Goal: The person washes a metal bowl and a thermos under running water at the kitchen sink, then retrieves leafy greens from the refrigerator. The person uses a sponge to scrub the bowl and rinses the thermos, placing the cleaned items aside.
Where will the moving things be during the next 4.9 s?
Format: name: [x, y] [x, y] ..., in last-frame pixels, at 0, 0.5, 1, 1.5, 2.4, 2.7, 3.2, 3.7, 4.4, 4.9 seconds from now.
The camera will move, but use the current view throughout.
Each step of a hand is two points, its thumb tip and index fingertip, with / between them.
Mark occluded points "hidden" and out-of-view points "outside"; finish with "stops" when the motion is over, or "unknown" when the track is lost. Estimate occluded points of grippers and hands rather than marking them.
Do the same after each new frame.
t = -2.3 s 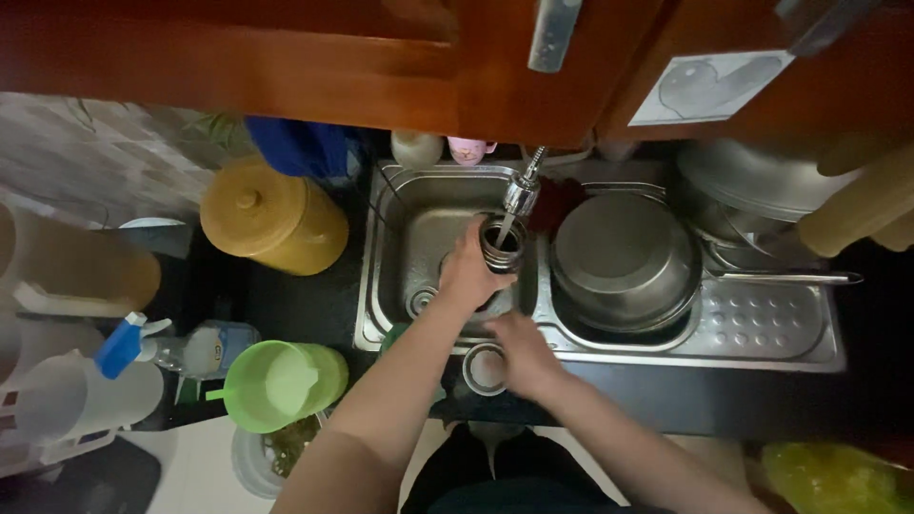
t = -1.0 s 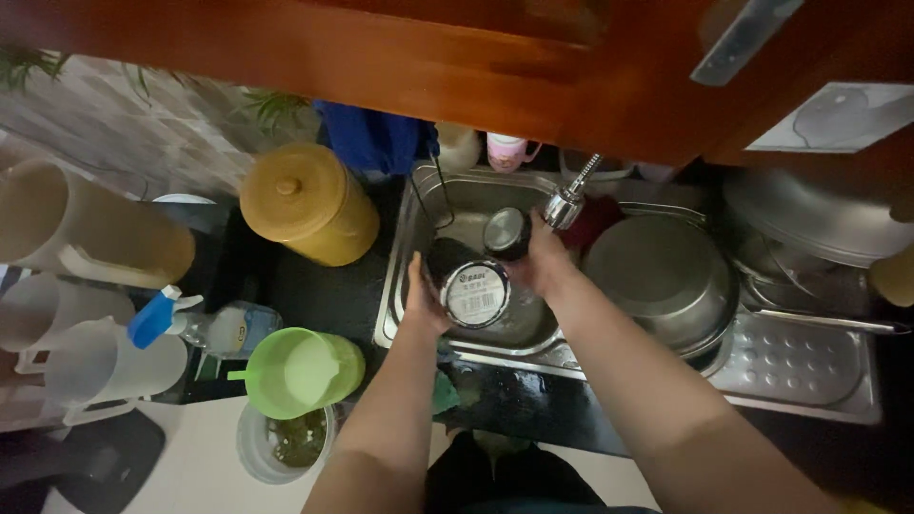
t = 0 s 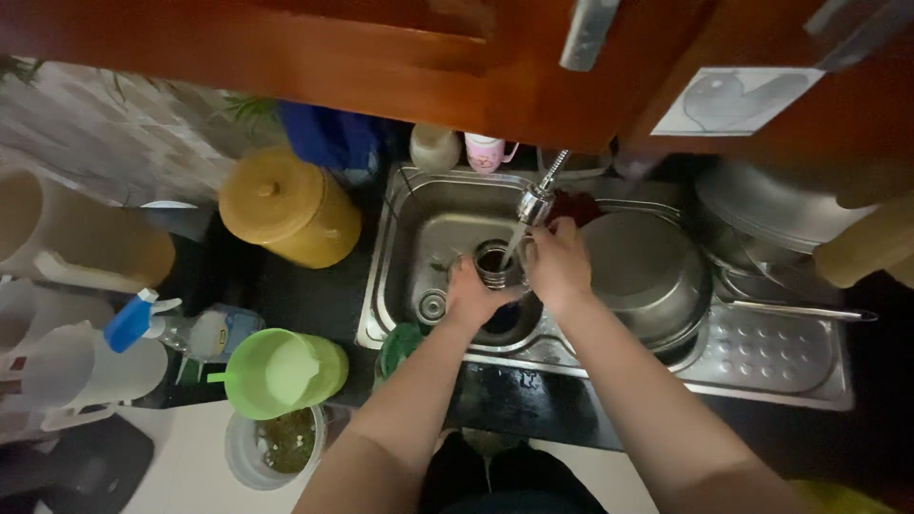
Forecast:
dark blue steel thermos: [497, 280] [539, 268] [527, 273] [515, 253] [451, 296] [365, 418] [294, 511] [292, 492] [242, 476] outside
round thermos lid with white inside: [531, 253] [570, 222] [581, 172] [577, 165] [577, 276] [532, 354] [379, 484] outside outside outside
left hand: [515, 293]/[470, 259] [543, 298]/[526, 236] [529, 307]/[506, 245] [528, 288]/[492, 235] [477, 338]/[420, 270] [370, 491]/[314, 388] outside/[216, 479] [224, 479]/[249, 475] [173, 472]/[202, 468] [510, 508]/[492, 442]
right hand: [532, 242]/[536, 231] [573, 203]/[593, 170] [576, 129]/[595, 121] [578, 164]/[577, 142] [583, 261]/[598, 244] [537, 343]/[549, 314] [378, 475]/[381, 439] outside/[300, 500] outside outside

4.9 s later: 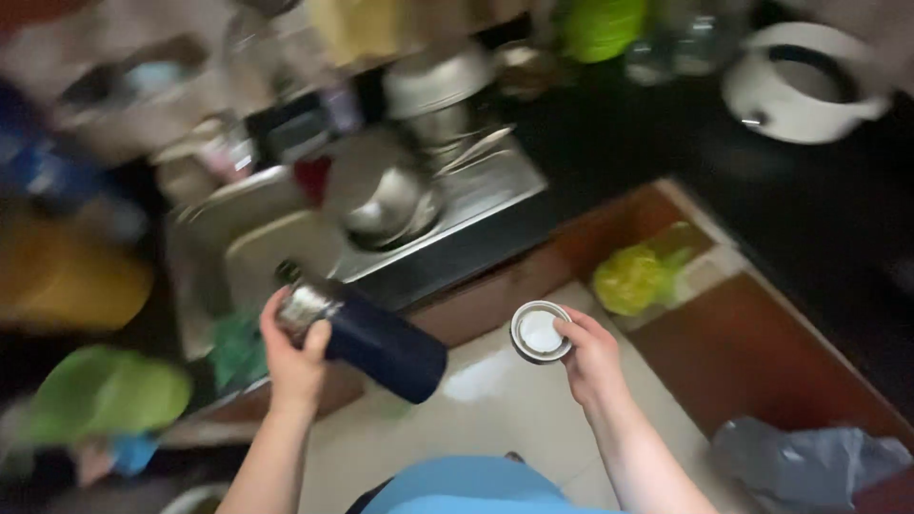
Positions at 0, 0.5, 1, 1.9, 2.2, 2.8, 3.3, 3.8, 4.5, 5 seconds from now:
dark blue steel thermos: [366, 340] [638, 275] [712, 211] [842, 181] [833, 177] [849, 173] hidden hidden hidden hidden
round thermos lid with white inside: [541, 333] [743, 365] [775, 335] [791, 272] [781, 270] [844, 227] hidden hidden hidden hidden
left hand: [322, 329]/[287, 297] [646, 260]/[628, 190] [729, 206]/[746, 143] [867, 195]/[865, 140] [860, 192]/[853, 137] [757, 194]/[760, 169] [537, 204]/[540, 186] [460, 255]/[412, 234] [298, 450]/[224, 492] outside
right hand: [557, 327]/[555, 312] [772, 366]/[770, 362] [802, 344]/[793, 347] [815, 276]/[817, 282] [803, 272]/[807, 278] [882, 195]/[882, 196] [642, 161]/[638, 159] [484, 231]/[456, 222] [319, 409]/[276, 430] outside

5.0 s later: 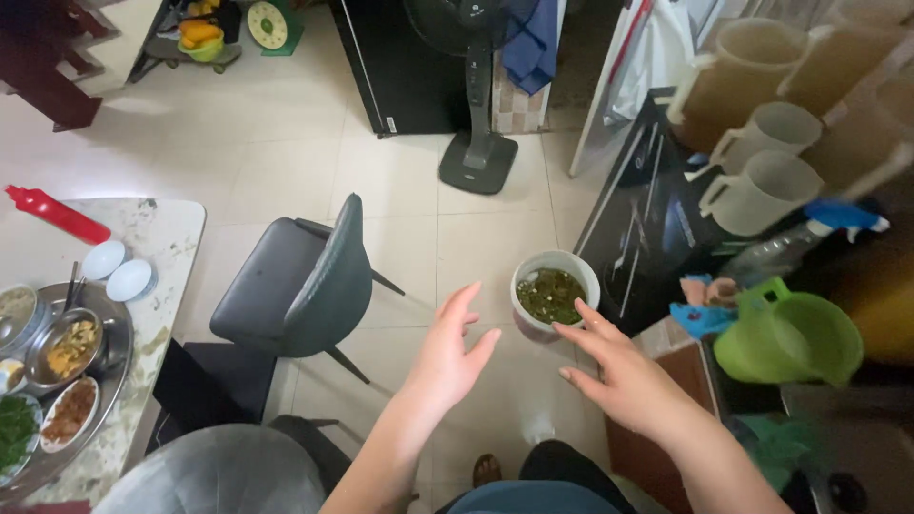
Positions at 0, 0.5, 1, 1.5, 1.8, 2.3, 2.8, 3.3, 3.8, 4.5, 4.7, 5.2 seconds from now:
black refrigerator door: hidden hidden [343, 20] [343, 20] [343, 20] [343, 20] [343, 20] [343, 20] [343, 20] [343, 20] [343, 20] outside
left hand: [496, 332]/[479, 287] [503, 193]/[500, 173] [421, 105]/[425, 103] [355, 41]/[356, 33] [348, 5]/outside outside outside outside outside outside outside outside
right hand: [566, 374]/[554, 328] [545, 215]/[546, 213] [471, 119]/[467, 119] [409, 69]/[398, 57] [395, 46]/[383, 35] [346, 14]/[331, 7] [281, 22]/[262, 10] [265, 4]/outside outside outside outside outside

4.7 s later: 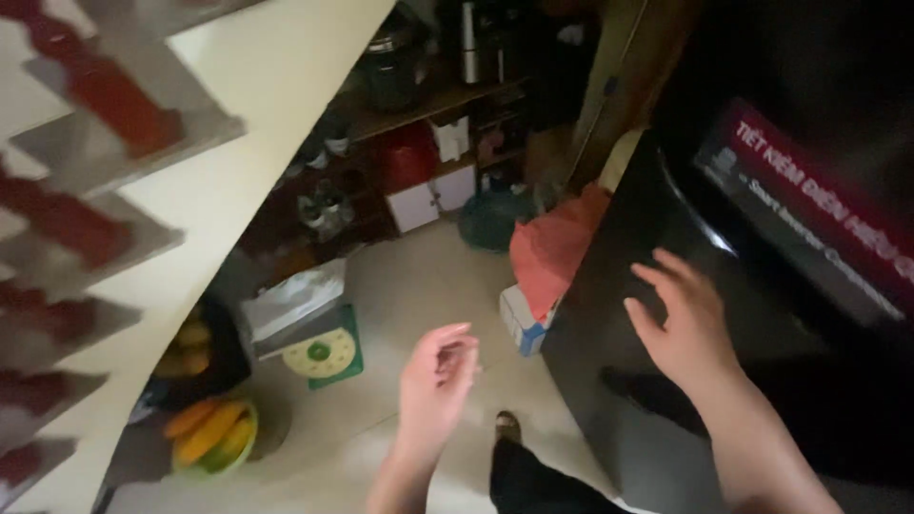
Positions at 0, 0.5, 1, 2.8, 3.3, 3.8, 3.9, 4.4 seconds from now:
black refrigerator door: [685, 357] [693, 319] [739, 359] outside outside stops
left hand: [470, 350]/[466, 328] [547, 202]/[553, 189] [539, 184]/[552, 177] [568, 327]/[584, 337] [634, 351]/[650, 357] [615, 350]/[634, 349] [607, 346]/[625, 344] [595, 364]/[607, 362]
right hand: [630, 297]/[635, 263] [651, 184]/[678, 180] [651, 193]/[633, 239] outside [636, 355]/[660, 357] [606, 357]/[640, 358] [596, 355]/[627, 359] [568, 368]/[593, 371]

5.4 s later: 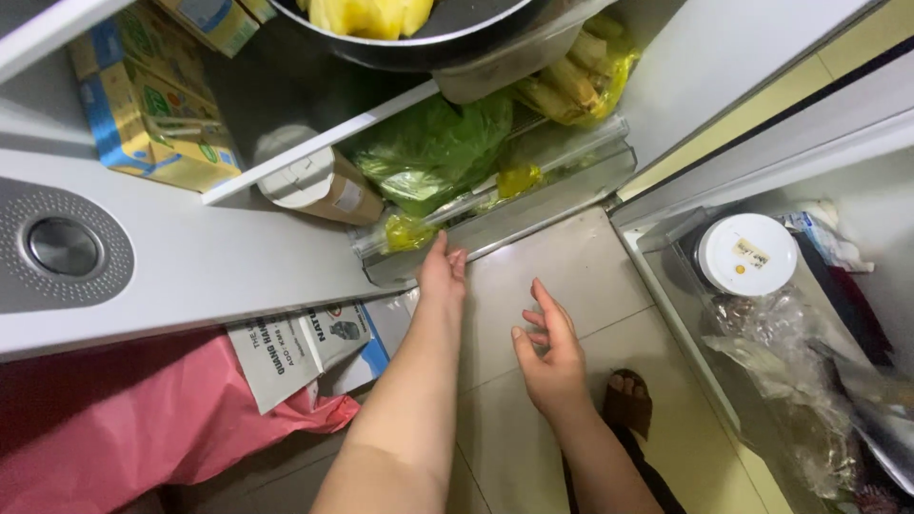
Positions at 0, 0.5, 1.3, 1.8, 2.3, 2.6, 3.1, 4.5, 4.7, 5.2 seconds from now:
clear plastic crisper drawer: [500, 208] [513, 247] stops
bunch of green leaves: hidden [593, 182] [593, 182] [593, 182] [593, 182] [581, 180] [533, 185] [630, 262] [641, 261] [643, 281]
left hand: [444, 231]/[444, 247] [472, 303]/[476, 316] [506, 260]/[512, 261] [576, 224]/[590, 215] [581, 220]/[551, 188] [547, 212]/[557, 196] [511, 229]/[500, 208] [572, 226]/[586, 175] [566, 225]/[568, 208] [547, 212]/[561, 209]
right hand: [520, 333]/[540, 283] [524, 341]/[541, 296] [539, 332]/[557, 294] [578, 321]/[593, 284] [588, 321]/[603, 284] [585, 317]/[601, 283] [570, 323]/[589, 289] [607, 296]/[624, 287] [615, 293]/[630, 285] [606, 310]/[620, 297]

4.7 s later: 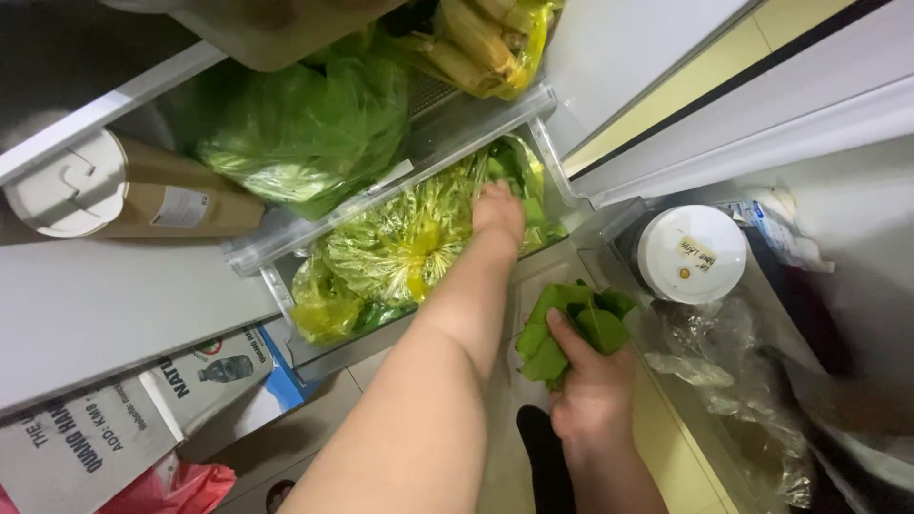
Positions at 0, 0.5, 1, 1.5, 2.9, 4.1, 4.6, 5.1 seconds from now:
bunch of green leaves: [571, 328] [569, 351] [567, 361] [556, 349] [593, 331] [577, 354] [553, 359] [539, 381]
left hand: [502, 217]/[504, 198] [477, 207]/[493, 203] [470, 264]/[456, 241] [529, 370]/[544, 338] [521, 188]/[493, 181] [426, 228]/[427, 215] [474, 327]/[478, 305] [492, 356]/[502, 363]
right hand: [553, 312]/[570, 299] [544, 332]/[560, 312] [545, 339]/[559, 323] [538, 373]/[536, 319] [568, 307]/[572, 295] [556, 323]/[558, 310] [568, 340]/[547, 322] [520, 337]/[515, 308]

